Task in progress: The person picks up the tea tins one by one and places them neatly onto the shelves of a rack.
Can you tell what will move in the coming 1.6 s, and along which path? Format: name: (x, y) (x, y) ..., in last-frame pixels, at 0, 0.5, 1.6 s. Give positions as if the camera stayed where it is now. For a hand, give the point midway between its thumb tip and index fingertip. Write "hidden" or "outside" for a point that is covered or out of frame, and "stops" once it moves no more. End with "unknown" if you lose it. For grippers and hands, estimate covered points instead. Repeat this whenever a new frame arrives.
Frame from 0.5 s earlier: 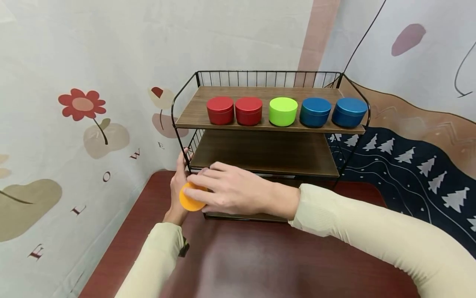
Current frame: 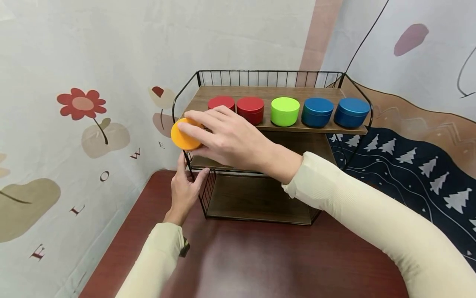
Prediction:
orange round tea tin: (187, 134) (185, 118) (187, 109)
right hand: (177, 141) (176, 122) (180, 109)

